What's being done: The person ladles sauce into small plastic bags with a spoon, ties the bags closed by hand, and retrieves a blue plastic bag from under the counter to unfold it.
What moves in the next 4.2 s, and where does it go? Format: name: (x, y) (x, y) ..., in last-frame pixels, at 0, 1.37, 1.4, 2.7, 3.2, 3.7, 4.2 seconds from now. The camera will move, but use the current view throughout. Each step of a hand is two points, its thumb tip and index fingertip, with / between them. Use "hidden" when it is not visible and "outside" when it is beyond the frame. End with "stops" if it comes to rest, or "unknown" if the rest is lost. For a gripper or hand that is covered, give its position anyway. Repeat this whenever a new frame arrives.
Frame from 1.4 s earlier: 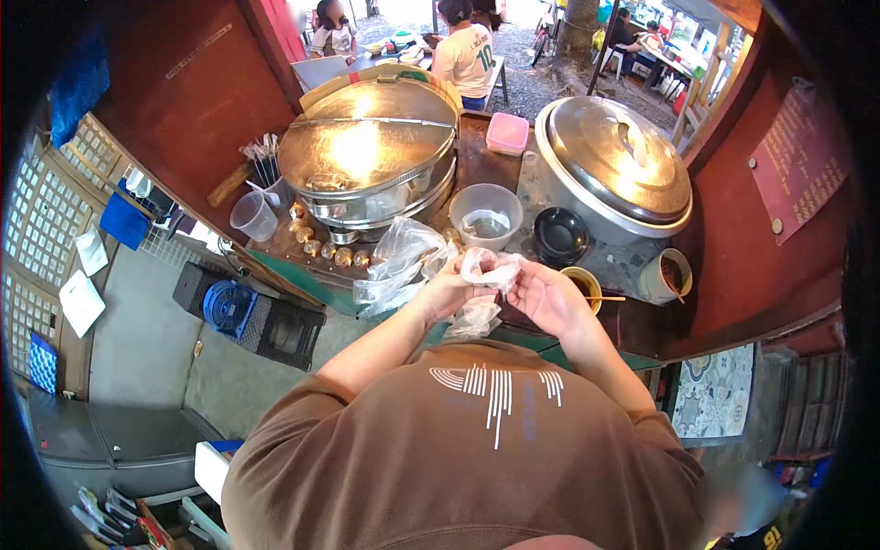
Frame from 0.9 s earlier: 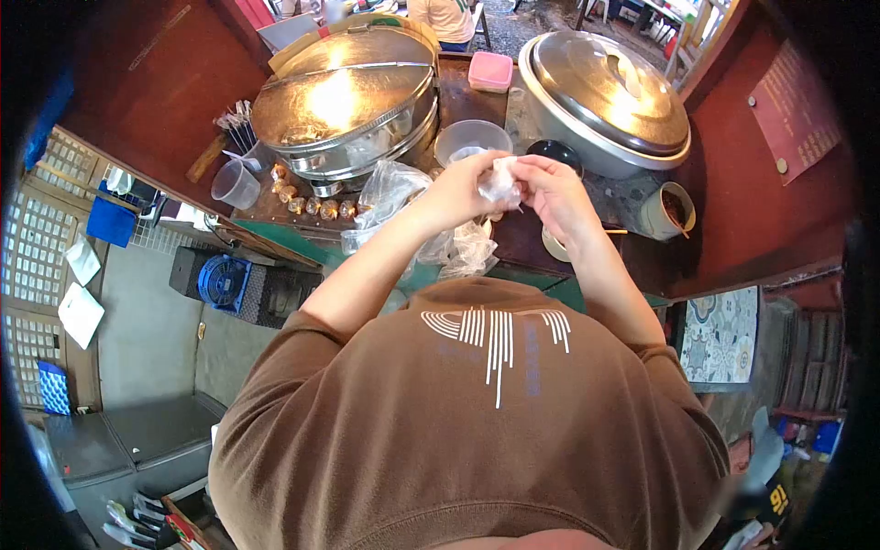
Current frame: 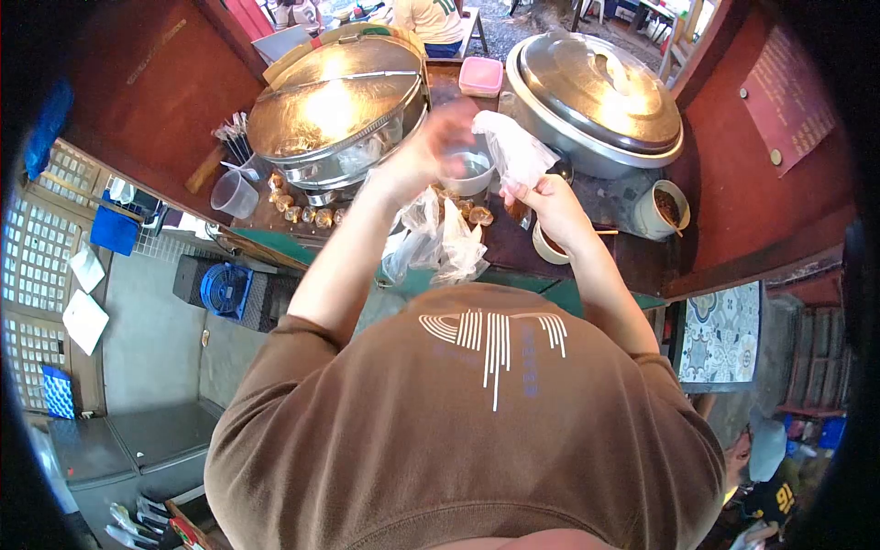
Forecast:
small clear plastic bag of sauce: (516, 162) (478, 176) (475, 177) (487, 159) (488, 194) (492, 168) (471, 170)
left hand: (470, 169)/(472, 116) (485, 130)/(475, 133) (480, 127)/(470, 130) (494, 180)/(485, 145) (495, 207)/(498, 188) (510, 175)/(497, 183) (470, 158)/(462, 159)
right hand: (508, 184)/(504, 197) (482, 186)/(485, 214) (482, 188)/(485, 215) (503, 181)/(484, 189) (495, 207)/(473, 211) (491, 189)/(478, 207) (488, 197)/(494, 224)

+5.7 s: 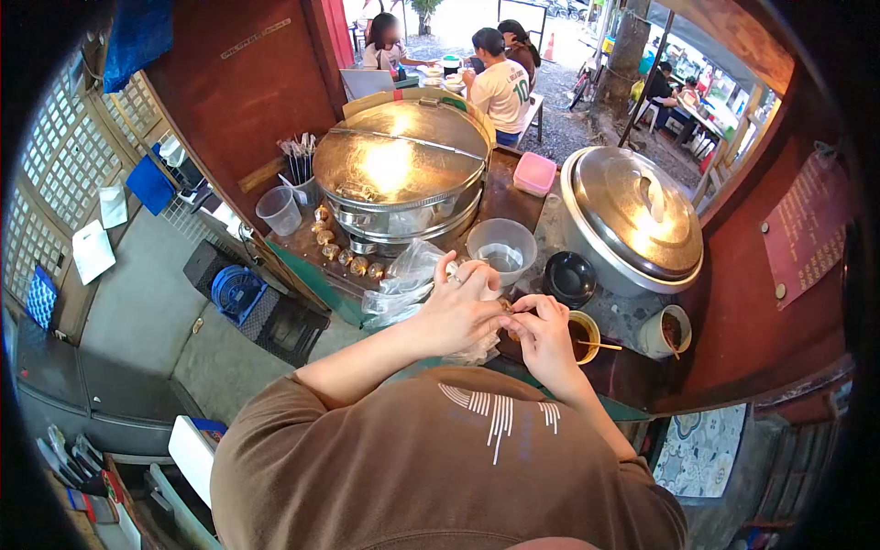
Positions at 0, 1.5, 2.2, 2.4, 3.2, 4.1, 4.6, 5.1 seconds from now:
small clear plastic bag of sauce: (503, 313) (491, 330) (477, 359) (498, 325) (509, 343) (547, 334) (569, 340) (597, 344)
left hand: (502, 325)/(491, 320) (504, 328)/(500, 315) (479, 361)/(492, 346) (495, 324)/(498, 311) (493, 347)/(496, 335) (541, 343)/(531, 337) (549, 340)/(559, 330) (554, 349)/(561, 340)
right hand: (513, 326)/(514, 322) (501, 368)/(495, 335) (521, 396)/(490, 358) (550, 359)/(511, 322) (516, 341)/(519, 313) (560, 331)/(558, 320) (559, 335)/(560, 329) (560, 335)/(562, 331)

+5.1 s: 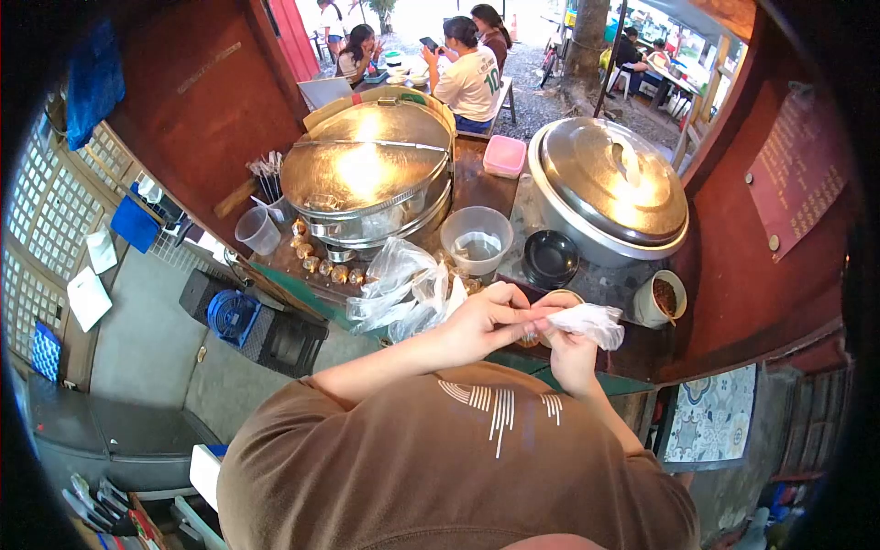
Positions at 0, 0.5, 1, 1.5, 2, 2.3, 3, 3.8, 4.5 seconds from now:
small clear plastic bag of sauce: (575, 324) (565, 344) (580, 379) (576, 375) (498, 334) (479, 312) (484, 285) (481, 309) (481, 309)
yellow sauce cup with spoon: (562, 300) (562, 300) (562, 300) (562, 300) (562, 300) (562, 300) (551, 312) (592, 292) (598, 277)
left hand: (529, 335)/(536, 324) (504, 348)/(512, 338) (500, 377)/(501, 377) (489, 381)/(484, 372) (478, 329)/(481, 324) (468, 294)/(473, 291) (466, 295)/(469, 284) (443, 281)/(439, 264) (438, 263)/(430, 247)
right hand: (535, 320)/(537, 314) (514, 346)/(516, 329) (512, 368)/(509, 367) (518, 366)/(512, 378) (492, 332)/(490, 324) (478, 310)/(478, 298) (542, 332)/(567, 276) (588, 310)/(608, 265) (589, 292)/(608, 271)

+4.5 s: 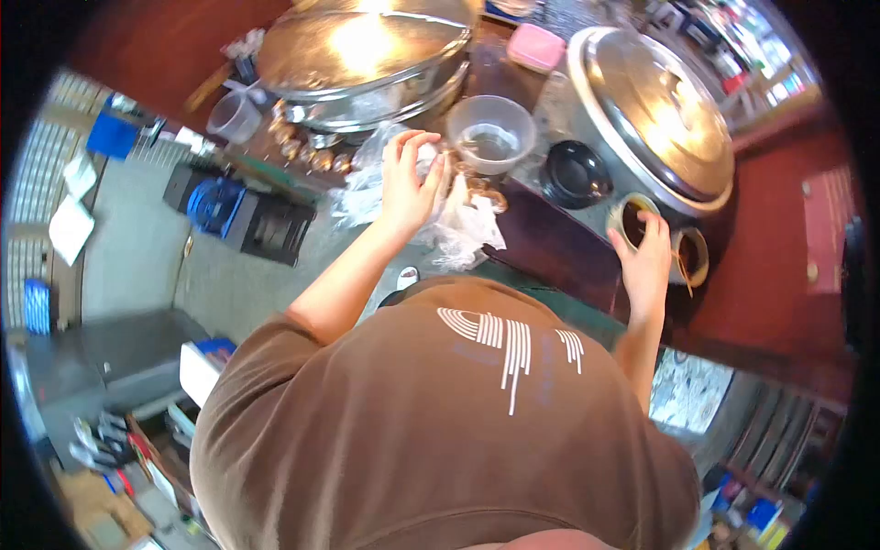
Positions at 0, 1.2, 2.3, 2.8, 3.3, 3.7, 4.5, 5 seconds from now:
green cabinet door: (543, 294) (421, 298) (463, 393) (449, 372) (431, 368) stops
blue plastic bag pack: hidden hidden (395, 214) (394, 240) (384, 357) (392, 370) (376, 374) (426, 437)
left hand: (440, 160)/(433, 139) (289, 283)/(283, 272) (398, 225)/(398, 218) (381, 255)/(381, 252) (369, 360)/(377, 351) (372, 353)/(370, 351) (382, 357)/(378, 362) (388, 257)/(389, 251)
right hand: (616, 232)/(644, 216) (337, 364)/(344, 353) (435, 489)/(455, 501) (400, 430)/(412, 433) (375, 365)/(376, 364) (384, 381)/(401, 378) (379, 386)/(388, 375) (406, 445)/(415, 449)

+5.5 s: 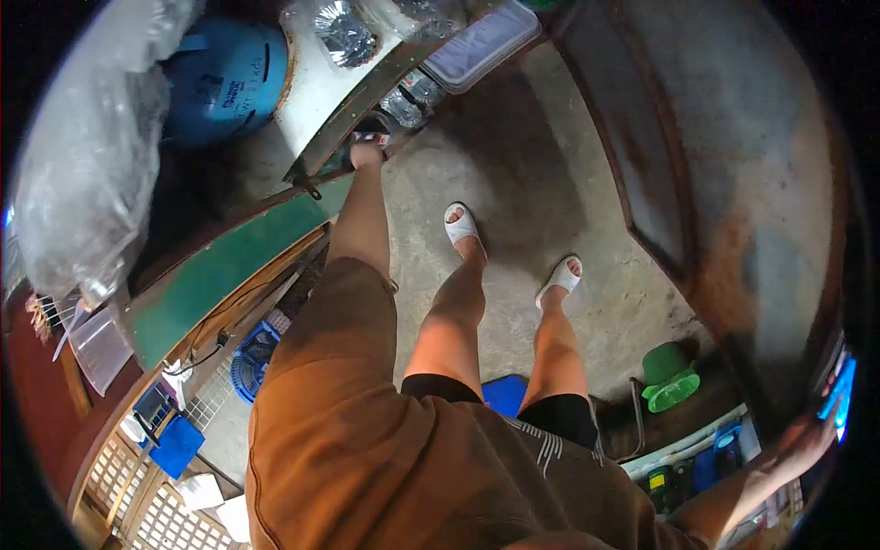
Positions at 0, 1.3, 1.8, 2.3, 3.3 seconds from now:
green cabinet door: (715, 192) (622, 75) hidden hidden hidden
left hand: (379, 138)/(374, 137) (258, 519)/(181, 439) unknown

